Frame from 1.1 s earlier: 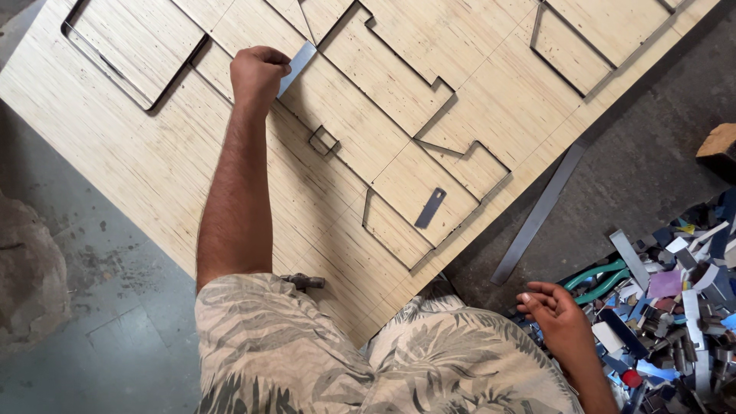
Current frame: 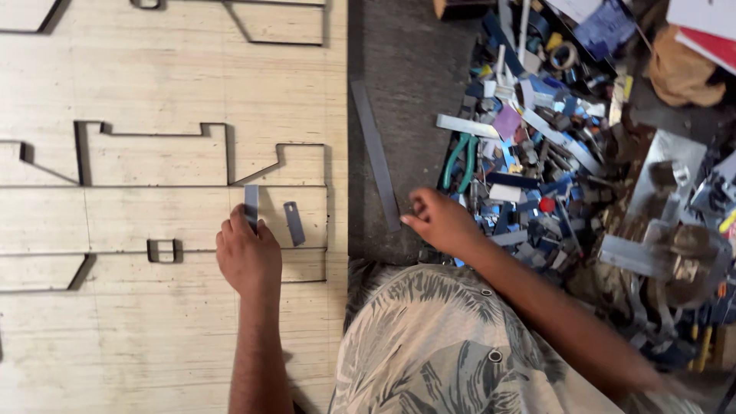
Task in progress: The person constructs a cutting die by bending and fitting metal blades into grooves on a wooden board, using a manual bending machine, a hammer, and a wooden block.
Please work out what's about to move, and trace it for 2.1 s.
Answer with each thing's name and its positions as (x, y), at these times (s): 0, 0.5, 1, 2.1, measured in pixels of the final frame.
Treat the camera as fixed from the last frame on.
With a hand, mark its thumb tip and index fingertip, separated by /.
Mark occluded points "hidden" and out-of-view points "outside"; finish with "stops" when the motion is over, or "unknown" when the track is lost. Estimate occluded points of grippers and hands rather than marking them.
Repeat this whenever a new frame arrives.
short flat metal blade: (251, 208) (254, 221) (271, 233) hidden
long steel strip: (375, 154) (387, 147) (417, 166) (549, 218)
bending machine lever handle: hidden (634, 355) (634, 355) (613, 371)
left hand: (260, 225)/(243, 204) (280, 233)/(254, 220) (422, 225)/(417, 204) (634, 275)/(653, 252)
right hand: (402, 221)/(415, 199) (416, 205)/(428, 200) (448, 216)/(451, 207) (590, 398)/(582, 391)

